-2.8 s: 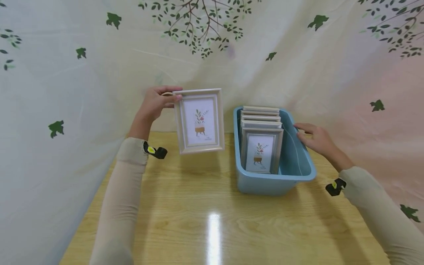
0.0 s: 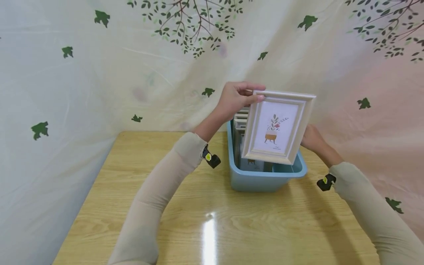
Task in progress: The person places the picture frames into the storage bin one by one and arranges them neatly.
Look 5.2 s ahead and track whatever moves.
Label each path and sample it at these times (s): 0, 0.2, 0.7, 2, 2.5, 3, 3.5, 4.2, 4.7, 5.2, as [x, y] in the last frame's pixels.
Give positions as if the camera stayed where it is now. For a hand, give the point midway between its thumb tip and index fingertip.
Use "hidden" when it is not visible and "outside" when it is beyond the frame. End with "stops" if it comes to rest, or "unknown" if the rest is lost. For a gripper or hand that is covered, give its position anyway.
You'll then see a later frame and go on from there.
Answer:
cream picture frame with plant print: [277, 127] [270, 131] [269, 140] [265, 144] [265, 148] [260, 151] [257, 156] [257, 159] stops
left hand: [264, 93] [259, 100] [259, 110] [253, 115] [255, 119] [250, 128] [247, 136] [246, 140] stops

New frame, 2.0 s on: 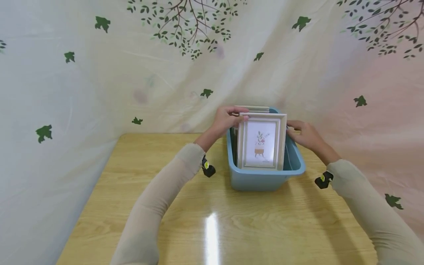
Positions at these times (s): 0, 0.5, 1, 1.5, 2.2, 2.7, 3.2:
cream picture frame with plant print: [262, 142] [262, 146] [258, 149] [255, 154] [255, 158] stops
left hand: [250, 114] [252, 118] [247, 127] [245, 135] [243, 139] stops

